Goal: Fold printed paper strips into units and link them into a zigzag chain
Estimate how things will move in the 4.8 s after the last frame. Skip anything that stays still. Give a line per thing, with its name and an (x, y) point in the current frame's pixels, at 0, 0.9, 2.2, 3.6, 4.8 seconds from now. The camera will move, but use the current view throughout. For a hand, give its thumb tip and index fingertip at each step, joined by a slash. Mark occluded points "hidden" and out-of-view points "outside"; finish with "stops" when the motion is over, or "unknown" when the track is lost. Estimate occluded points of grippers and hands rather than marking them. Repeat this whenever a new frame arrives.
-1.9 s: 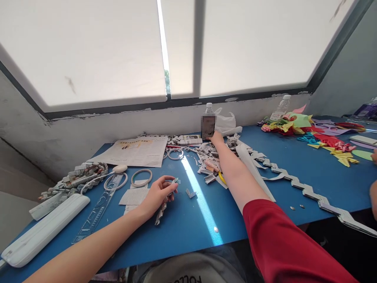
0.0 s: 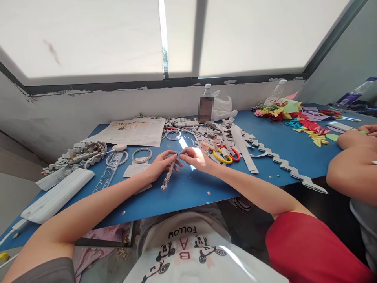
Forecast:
short zigzag paper chain: (169, 173) (170, 173) (179, 174) (186, 163) (181, 180)
small folded paper unit: (179, 155) (179, 155) (180, 154) (187, 162) (178, 160)
left hand: (179, 155)/(179, 156) (180, 156)/(179, 157) (179, 156)/(178, 155) (180, 167)/(186, 167) (177, 157)/(175, 159)
right hand: (180, 157)/(182, 160) (180, 157)/(181, 160) (181, 156)/(183, 157) (189, 165)/(186, 163) (180, 159)/(181, 159)

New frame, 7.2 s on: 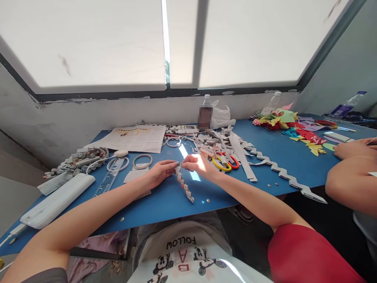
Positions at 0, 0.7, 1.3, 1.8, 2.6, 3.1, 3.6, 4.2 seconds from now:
short zigzag paper chain: (185, 185) (186, 186) (191, 183) (195, 180) stops
left hand: (179, 164)/(178, 164) (182, 167)/(179, 164) (181, 170)/(180, 167) (182, 169)/(179, 164) (183, 171)/(181, 162) stops

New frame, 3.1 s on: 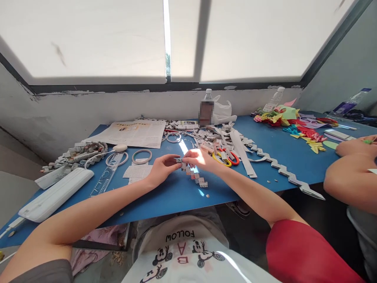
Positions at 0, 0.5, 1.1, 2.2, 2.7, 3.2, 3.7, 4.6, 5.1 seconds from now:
short zigzag paper chain: (194, 175) (196, 176) (195, 174) (196, 175) (196, 178) (197, 181) (190, 175) (188, 174) (187, 172)
left hand: (184, 166)/(181, 159) (184, 169)/(181, 162) (184, 168)/(182, 160) (184, 166)/(183, 159) (185, 169)/(184, 158) (185, 169)/(184, 158) (184, 164)/(182, 156) (184, 168)/(184, 166) (181, 156)/(179, 160)
right hand: (182, 161)/(184, 164) (182, 163)/(185, 166) (184, 162)/(186, 165) (185, 162)/(185, 162) (185, 165)/(184, 164) (185, 165)/(184, 164) (186, 162)/(186, 161) (189, 165)/(189, 166) (185, 166)/(184, 162)

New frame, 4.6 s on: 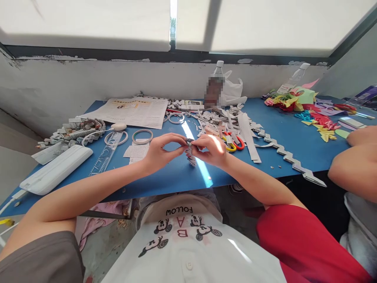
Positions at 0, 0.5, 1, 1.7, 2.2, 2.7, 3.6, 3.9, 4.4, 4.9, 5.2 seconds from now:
short zigzag paper chain: (191, 155) (189, 153) (185, 164) (186, 166) (184, 166) (198, 159) (200, 163) (202, 163) (202, 164) (201, 169) (198, 170)
small folded paper unit: (189, 142) (182, 141) (181, 144) (182, 148) (183, 147) (184, 146) (186, 148) (187, 148) (187, 149) (188, 153) (188, 153)
left hand: (187, 148)/(187, 147) (184, 137)/(181, 140) (184, 140)/(181, 143) (185, 142)/(182, 146) (185, 142)/(184, 145) (185, 143)/(182, 145) (187, 146)/(184, 147) (186, 147)/(185, 147) (187, 148)/(185, 148) (188, 152)/(186, 152) (186, 152)/(185, 152)
right hand: (192, 146)/(192, 147) (187, 147)/(186, 143) (183, 144)/(187, 146) (182, 147)/(189, 149) (185, 147)/(191, 149) (186, 143)/(188, 142) (188, 146)/(190, 145) (190, 146)/(190, 145) (189, 148)/(188, 146) (186, 149)/(190, 151) (187, 150)/(190, 151)

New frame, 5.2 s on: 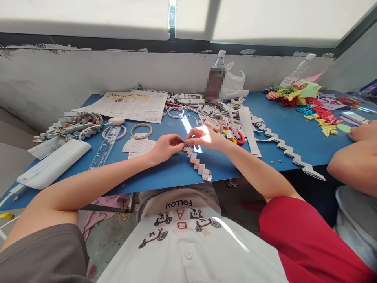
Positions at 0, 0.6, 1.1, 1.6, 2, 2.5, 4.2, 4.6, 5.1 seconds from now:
short zigzag paper chain: (198, 164) (178, 161) (173, 160) (173, 160) (170, 162) (170, 163) (175, 153) (175, 150) (169, 163)
small folded paper unit: (188, 147) (186, 140) (188, 141) (188, 141) (188, 146) (187, 146) (188, 140) (189, 139) hidden
left hand: (186, 146)/(185, 146) (189, 144)/(188, 150) (190, 143)/(188, 152) (189, 142)/(187, 151) (189, 147)/(184, 157) (187, 148)/(184, 156) (188, 141)/(187, 148) (186, 135)/(185, 153) (167, 142)/(164, 146)
right hand: (186, 144)/(190, 145) (187, 142)/(189, 137) (187, 138)/(190, 139) (187, 137)/(189, 137) (186, 142)/(189, 145) (188, 144)/(190, 143) unknown

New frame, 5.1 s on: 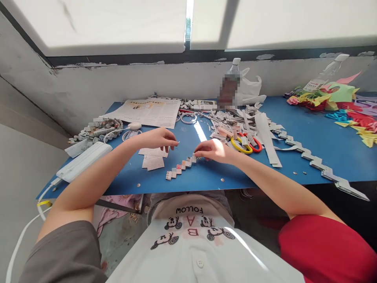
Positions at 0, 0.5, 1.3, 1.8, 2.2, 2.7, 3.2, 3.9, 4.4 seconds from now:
printed paper strip: (153, 152) (154, 151) (189, 148) (189, 150) stops
left hand: (180, 146)/(177, 150) (164, 154)/(161, 149) (185, 148)/(186, 146) (177, 149)/(181, 151) (182, 149)/(179, 149) (179, 151)/(180, 151) (180, 151)/(180, 152) (176, 157)/(181, 157) (188, 155)/(186, 153)
right hand: (194, 155)/(195, 156) (193, 159)/(194, 159) (197, 145)/(197, 143) (199, 146)/(195, 148) (194, 146)/(194, 145) (198, 148)/(198, 148) (197, 149)/(195, 147) (201, 154)/(201, 155) (192, 154)/(193, 152)

